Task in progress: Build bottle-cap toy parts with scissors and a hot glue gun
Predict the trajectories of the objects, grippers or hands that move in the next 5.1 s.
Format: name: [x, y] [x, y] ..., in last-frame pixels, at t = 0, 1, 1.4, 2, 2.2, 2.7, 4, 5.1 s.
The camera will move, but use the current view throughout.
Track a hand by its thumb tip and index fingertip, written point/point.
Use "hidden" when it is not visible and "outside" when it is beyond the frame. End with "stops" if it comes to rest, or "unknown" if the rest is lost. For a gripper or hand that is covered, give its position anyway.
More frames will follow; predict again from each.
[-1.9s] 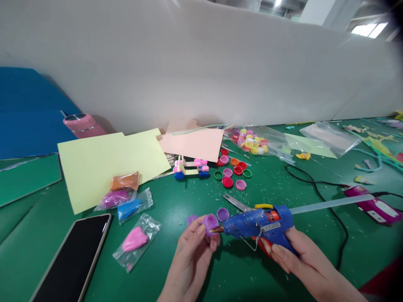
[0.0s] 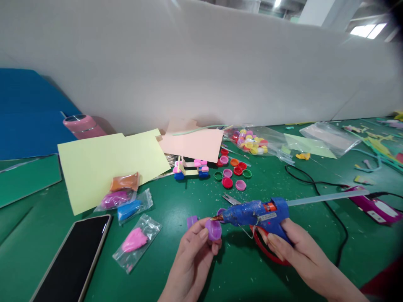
blue hot glue gun: [257, 215] [263, 227] [259, 220] [257, 215] [258, 215] [265, 228] [278, 190] [278, 188]
purple bottle cap: [222, 212] [222, 212] [222, 212] [222, 212] [222, 212] [222, 212] [222, 212] [220, 228]
right hand: [268, 235]/[270, 248] [273, 247]/[278, 262] [271, 241]/[276, 259] [268, 235]/[272, 249] [268, 236]/[272, 250] [275, 250]/[281, 265] [277, 197]/[277, 185] [219, 244]/[213, 218]

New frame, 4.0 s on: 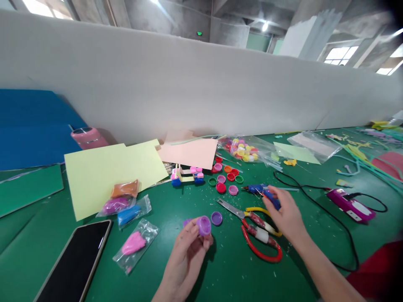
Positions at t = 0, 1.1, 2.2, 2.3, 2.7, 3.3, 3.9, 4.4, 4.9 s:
purple bottle cap: [217, 218] [212, 226] [214, 226] [214, 226] [215, 226] [217, 227] [217, 227] [217, 227] [214, 225]
left hand: [200, 226]/[205, 227] [198, 226]/[202, 221] [210, 228]/[209, 221] [210, 228]/[210, 222] [210, 229]/[210, 222] [210, 233]/[210, 222] [212, 236]/[211, 222] [212, 235]/[211, 223] [210, 229]/[208, 221]
right hand: [264, 200]/[265, 189] [211, 240]/[206, 218] [214, 240]/[210, 217] [214, 240]/[210, 216] [214, 242]/[211, 218] [215, 246]/[212, 214] [217, 242]/[213, 218] [217, 243]/[212, 219] [217, 242]/[214, 210]

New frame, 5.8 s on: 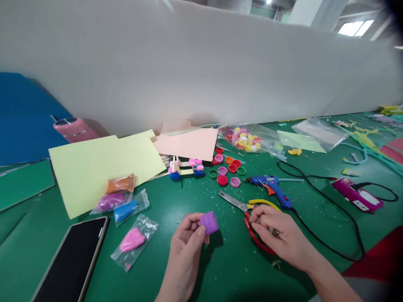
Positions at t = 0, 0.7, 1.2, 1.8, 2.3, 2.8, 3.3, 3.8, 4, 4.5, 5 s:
light purple bottle cap: [207, 223] [207, 225] [209, 225] [209, 225] [213, 222] stops
purple bottle cap: [213, 221] [214, 223] [216, 224] [216, 223] [220, 222] [220, 225] [220, 225] [220, 222] [222, 222] [220, 223] [219, 224]
left hand: [206, 224]/[207, 219] [206, 227]/[207, 218] [211, 231]/[209, 219] [210, 230]/[208, 218] [213, 229]/[212, 214] [213, 231]/[213, 218] [216, 231]/[214, 218] [214, 232]/[212, 216] [215, 235]/[214, 216] [212, 227]/[211, 214] [209, 231]/[208, 218]
right hand: [255, 227]/[262, 241] [219, 220]/[214, 220] [217, 217]/[209, 220] [228, 212]/[225, 196] [220, 235]/[214, 212] [220, 240]/[213, 217] [222, 239]/[212, 216] [221, 240]/[214, 208] [225, 231]/[216, 210] [222, 230]/[213, 211] [221, 232]/[211, 212]

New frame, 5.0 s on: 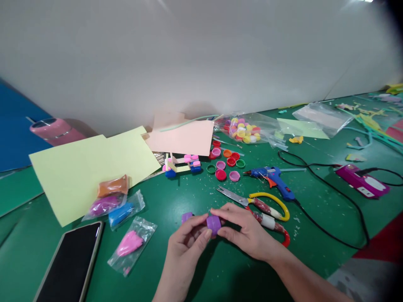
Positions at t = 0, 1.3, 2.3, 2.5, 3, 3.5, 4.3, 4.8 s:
light purple bottle cap: [211, 224] [212, 228] [212, 231] [212, 231] [211, 229] [223, 209] [201, 216] [202, 216]
purple bottle cap: [217, 224] [220, 227] [219, 230] [219, 229] [219, 227] [230, 208] [207, 215] [208, 214]
left hand: [208, 232]/[206, 218] [214, 242]/[210, 216] [214, 240]/[215, 224] [214, 241]/[215, 224] [213, 238]/[213, 222] [159, 247]/[161, 268] [182, 235]/[190, 218] [187, 229]/[191, 212]
right hand: [220, 233]/[209, 212] [223, 237]/[217, 205] [221, 243]/[215, 209] [222, 243]/[215, 211] [219, 242]/[210, 214] [231, 216]/[223, 198] [206, 225]/[197, 210] [200, 225]/[201, 215]

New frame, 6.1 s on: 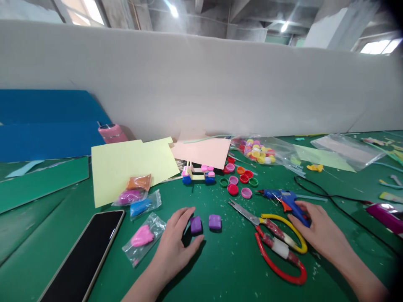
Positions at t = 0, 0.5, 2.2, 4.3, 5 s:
blue hot glue gun: [286, 200] [296, 190] [295, 195] stops
pair of wooden chopsticks: hidden hidden hidden [182, 217] [232, 230]
clear green-printed chopstick wrapper: hidden hidden hidden [187, 205] [228, 234]
left hand: [197, 233]/[195, 209] [198, 234]/[197, 211] [203, 267]/[211, 246] [200, 228]/[202, 238] [213, 252]/[219, 256]
right hand: [290, 212]/[296, 203] [303, 200]/[304, 194] [241, 237]/[235, 216] [240, 234]/[230, 223] [246, 210]/[236, 215]

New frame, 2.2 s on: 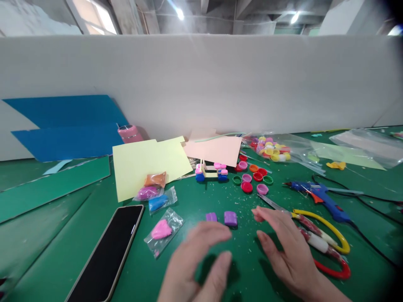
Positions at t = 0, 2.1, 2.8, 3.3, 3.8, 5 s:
pair of wooden chopsticks: hidden [206, 209] [251, 225] [255, 224] [254, 228] [274, 208]
clear green-printed chopstick wrapper: hidden [209, 198] [247, 229] [238, 242] [238, 241] hidden
left hand: [227, 258]/[235, 238] [223, 220]/[226, 230] [233, 246]/[238, 251] [235, 249]/[243, 256] [236, 248]/[243, 243] unknown
right hand: [261, 232]/[255, 212] [260, 229]/[249, 218] [264, 206]/[254, 211] [243, 234]/[230, 236] [280, 208]/[262, 199] [317, 190]/[308, 197]

